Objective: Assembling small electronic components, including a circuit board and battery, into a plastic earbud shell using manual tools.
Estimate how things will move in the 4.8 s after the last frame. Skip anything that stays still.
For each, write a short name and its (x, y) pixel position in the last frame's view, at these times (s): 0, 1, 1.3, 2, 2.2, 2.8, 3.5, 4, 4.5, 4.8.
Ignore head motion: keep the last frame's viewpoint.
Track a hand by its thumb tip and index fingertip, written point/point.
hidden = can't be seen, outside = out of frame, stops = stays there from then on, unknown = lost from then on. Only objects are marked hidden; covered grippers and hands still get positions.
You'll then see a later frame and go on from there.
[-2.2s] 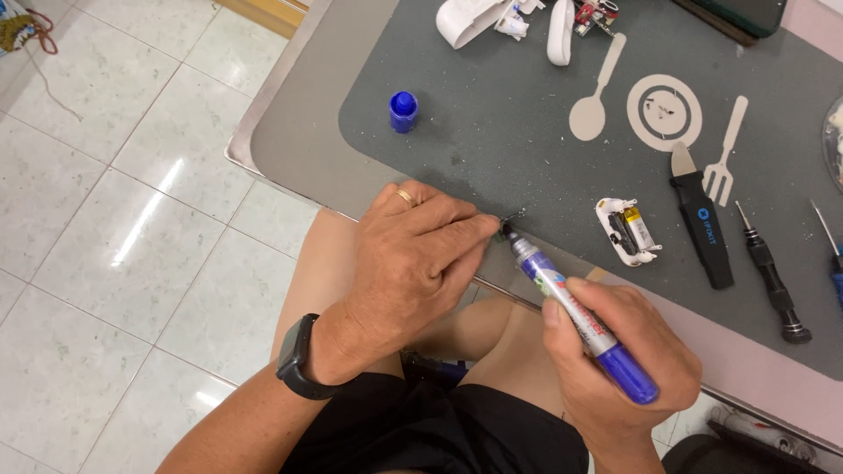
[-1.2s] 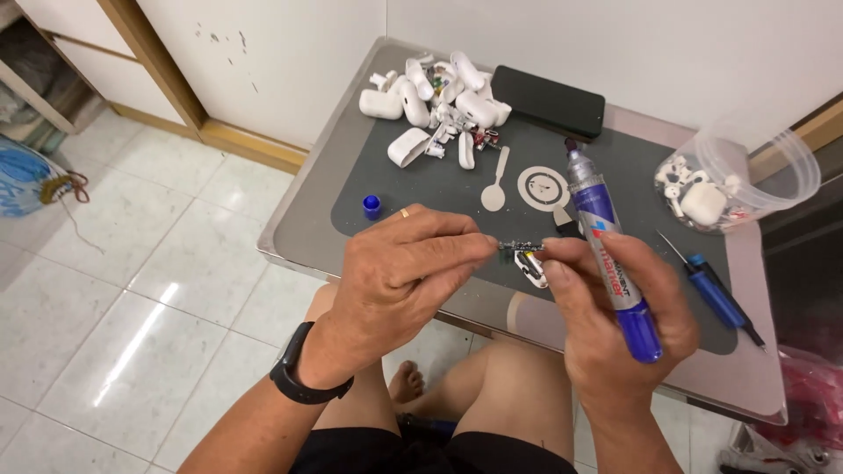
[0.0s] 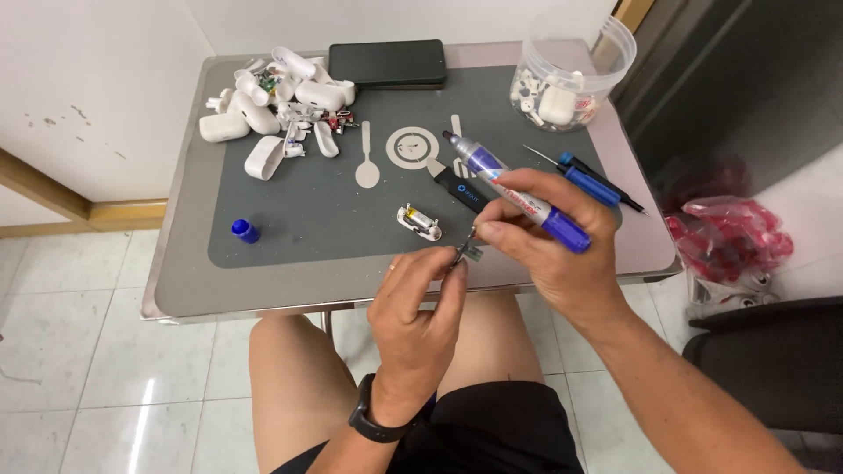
blue and silver marker: (516, 192) (431, 222) (461, 234) (460, 234) (462, 239) (444, 239) (373, 228) stops
small blue circuit board: (466, 250) (351, 235) (353, 231) (349, 229) (348, 229) (350, 228) (356, 244) stops
left hand: (455, 263)/(457, 259) (317, 241)/(318, 233) (320, 234)/(318, 229) (318, 232)/(316, 225) (318, 232)/(316, 225) (318, 233)/(319, 229) (311, 248)/(323, 245) (311, 245)/(317, 228) (314, 248)/(317, 230) (317, 249)/(320, 233)
right hand: (482, 226)/(495, 185) (420, 234)/(426, 204) (461, 238)/(466, 205) (457, 232)/(461, 221) (459, 234)/(458, 229) (434, 235)/(436, 228) (364, 251)/(358, 224) (356, 252)/(351, 230) (360, 246)/(353, 227) (361, 246)/(353, 226)

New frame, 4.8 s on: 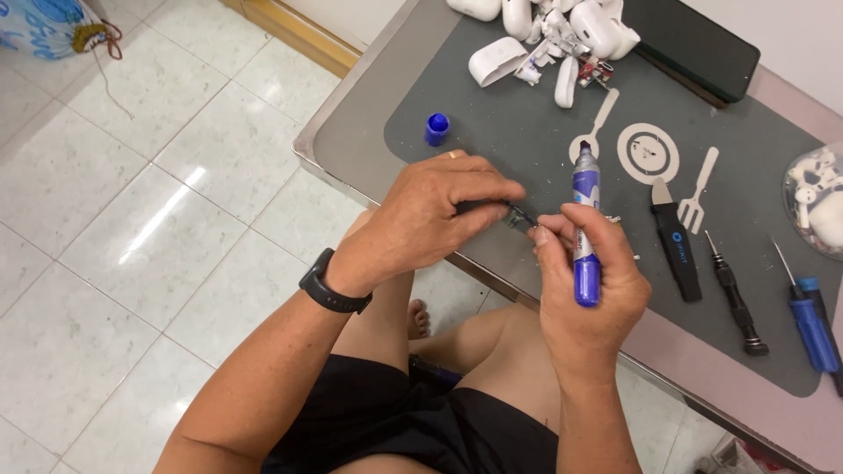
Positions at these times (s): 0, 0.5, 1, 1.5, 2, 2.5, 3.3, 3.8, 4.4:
blue and silver marker: (585, 224) (672, 250) (634, 264) (622, 262) (578, 275) (611, 356) outside stops
blue marker cap: (436, 128) (436, 128) (442, 140) (513, 178) (512, 225) hidden hidden hidden hidden
small blue circuit board: (520, 216) (512, 211) (485, 132) (455, 43) stops
small silver and yellow battery: (619, 236) (619, 236) (619, 236) (619, 236) (619, 236) (619, 236) (619, 236) (609, 240) (595, 246)
left hand: (507, 208)/(524, 194) (490, 195)/(476, 209) (481, 140)/(467, 105) (527, 136)/(527, 176) (560, 187)/(518, 231) (538, 296)/(537, 302) (579, 241)/(647, 212) (589, 224)/(598, 204) (577, 266)/(603, 218)
right hand: (544, 233)/(563, 211) (642, 249)/(678, 222) (639, 269)/(640, 231) (626, 264)/(623, 255) (563, 294)/(559, 255) (565, 334)/(626, 396) outside unknown

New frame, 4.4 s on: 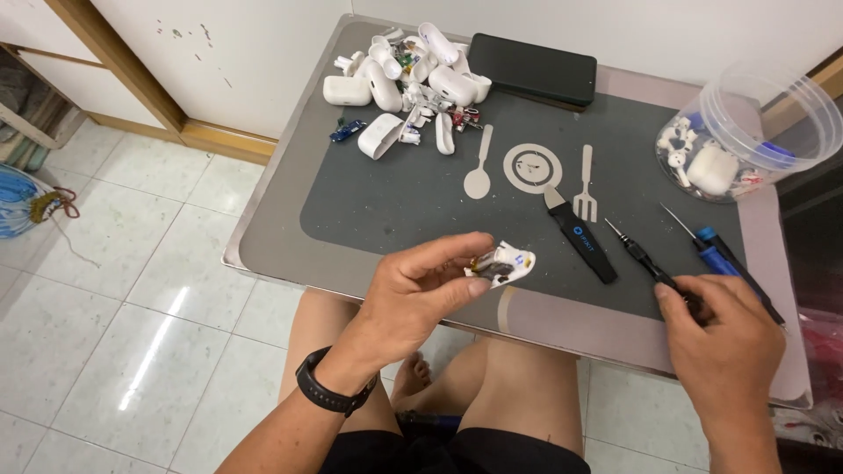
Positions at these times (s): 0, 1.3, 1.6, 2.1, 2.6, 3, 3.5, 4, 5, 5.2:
white plastic inner frame: (504, 265) (499, 260) (530, 267) (518, 276) (534, 269) (539, 272) (549, 271) stops
small silver and yellow battery: (490, 266) (494, 253) (517, 261) (511, 275) (496, 257) (486, 248) (485, 255) (473, 258) (454, 246) (450, 234)
black precision screwdriver: (653, 269) (638, 241) (663, 253) stops
left hand: (482, 287)/(489, 241) (483, 272)/(490, 228) (507, 284)/(504, 230) (504, 285)/(515, 239) (484, 264)/(488, 218) (474, 261)/(482, 220) (473, 266)/(483, 226) (460, 268)/(466, 219) (454, 261)/(449, 216) (448, 248)/(442, 215)
right hand: (669, 287)/(675, 284) (648, 269)/(628, 269) (554, 295)/(554, 261) (521, 283)/(518, 253) (535, 279)/(543, 240) (540, 277)/(551, 242) (554, 272)/(563, 237) (557, 277)/(565, 241) stops

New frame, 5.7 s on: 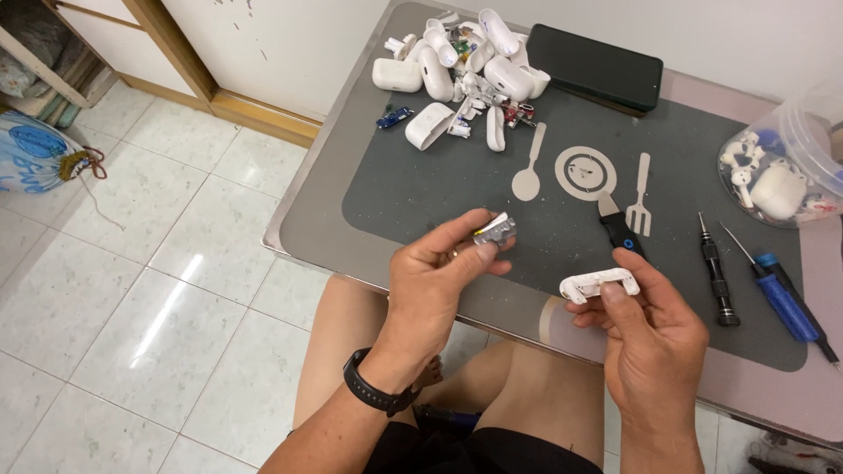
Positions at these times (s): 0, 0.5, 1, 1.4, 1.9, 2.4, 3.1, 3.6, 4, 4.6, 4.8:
white plastic inner frame: (599, 283) (602, 283) (600, 283) (596, 283) (597, 282) (590, 282) (573, 273) (566, 278) (570, 275) (455, 75) hidden
small silver and yellow battery: (495, 230) (473, 214) (425, 201) (429, 153) (433, 101) stops
left hand: (490, 245)/(491, 214) (452, 211)/(470, 215) (428, 212)/(430, 196) (388, 96)/(395, 104) (543, 282)/(548, 223) (564, 289)/(582, 265) (555, 284)/(567, 249) (551, 284)/(576, 266) (538, 287)/(562, 250) (447, 88)/(466, 63) (470, 82)/(466, 26)
right hand: (608, 285)/(617, 254) (610, 284)/(619, 253) (610, 283)/(611, 257) (609, 283)/(609, 258) (611, 283)/(608, 256) (605, 296)/(603, 254) (590, 289)/(586, 262) (577, 293)/(573, 258) (574, 298)/(588, 267) (573, 306)/(585, 262) (615, 308)/(610, 279)

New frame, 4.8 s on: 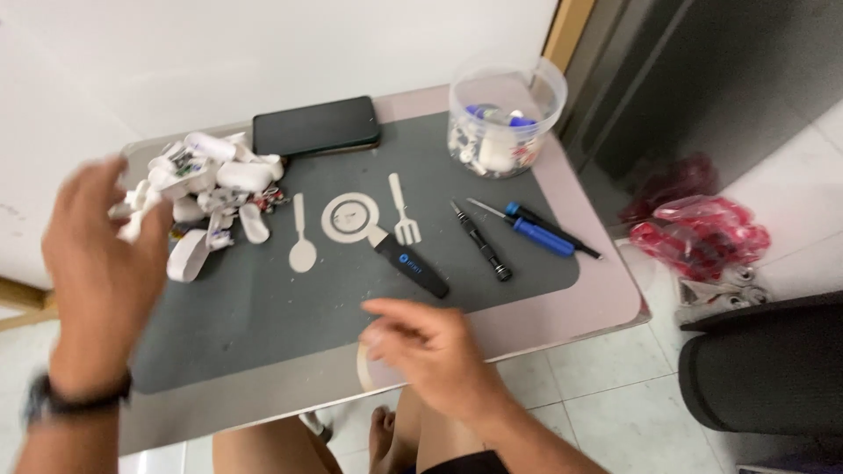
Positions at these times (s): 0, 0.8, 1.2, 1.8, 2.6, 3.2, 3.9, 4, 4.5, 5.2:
black iFixit pry tool: (407, 262) (407, 262) (407, 262) (407, 262) (407, 262) (407, 262) (381, 257) (379, 256) (325, 382) (310, 382)
white earbud case shell: (497, 149) (522, 93) (535, 62) (291, 340) (294, 326) (257, 317) (253, 337) (253, 338) (220, 354) (221, 360)
earbud case insert with battery: hidden hidden hidden hidden hidden (268, 312) (276, 325) (279, 324) (257, 333) (259, 339)
white earbud case lid: hidden hidden hidden hidden (337, 315) (290, 305) (298, 318) (300, 313) (277, 318) (278, 322)
left hand: (164, 212)/(124, 174) (278, 308)/(277, 327) (271, 317)/(274, 334) (305, 329)/(306, 287) (279, 313)/(294, 276) (224, 304)/(252, 281) (222, 311)/(254, 292) (223, 309)/(253, 286) (194, 318)/(242, 300) (199, 326)/(243, 304)
right hand: (379, 328)/(372, 304) (518, 147)/(519, 109) (546, 90)/(530, 26) (330, 355)/(301, 279) (324, 305)/(311, 283) (437, 257)/(443, 228) (394, 276)/(386, 235) (396, 279)/(383, 242) (337, 399)/(333, 355) (318, 398)/(311, 358)

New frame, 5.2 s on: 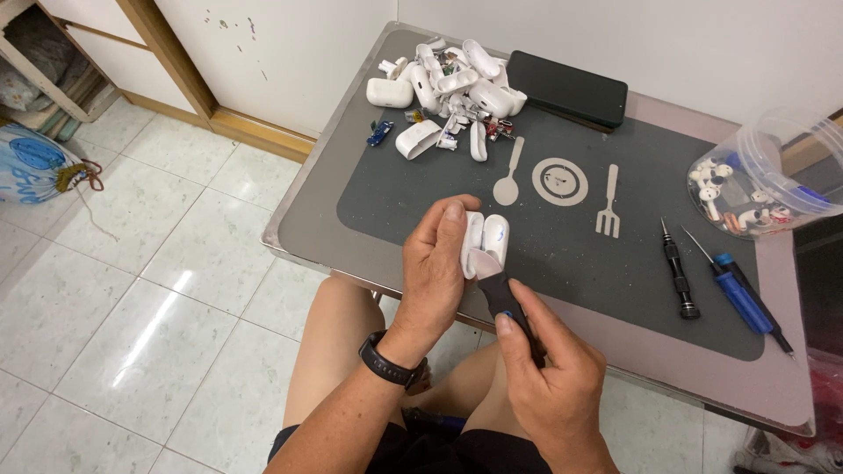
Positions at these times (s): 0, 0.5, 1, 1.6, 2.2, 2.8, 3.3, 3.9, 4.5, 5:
black iFixit pry tool: (506, 305) (523, 304) (537, 277) (589, 245) (587, 252) (592, 253) (610, 253) stops
white earbud case shell: (472, 245) (488, 244) (530, 255) (475, 232) (459, 150) (445, 39) (470, 55) stops
earbud case insert with battery: (474, 245) hidden hidden (506, 244) (506, 244) (506, 244) (506, 244) (530, 268) (523, 257) (503, 245)
white earbud case lid: (495, 241) (512, 245) (532, 245) (523, 246) (523, 246) (523, 246) (523, 246) (559, 270) (550, 257) (550, 250)
left hand: (455, 207)/(483, 210) (496, 226)/(503, 223) (535, 221)/(527, 219) (483, 172)/(506, 201) (472, 137)/(457, 125) (441, 16)/outside (510, 282)/(529, 207) (527, 302)/(529, 233) (536, 274)/(536, 226) (538, 233)/(534, 204)
right hand: (503, 321)/(515, 287) (515, 321)/(520, 283) (535, 291)/(532, 301) (585, 254)/(608, 226) (579, 258)/(591, 242) (591, 265)/(596, 247) (581, 265)/(587, 248) (567, 279)/(567, 245) (548, 282)/(564, 245) (551, 278)/(560, 254)

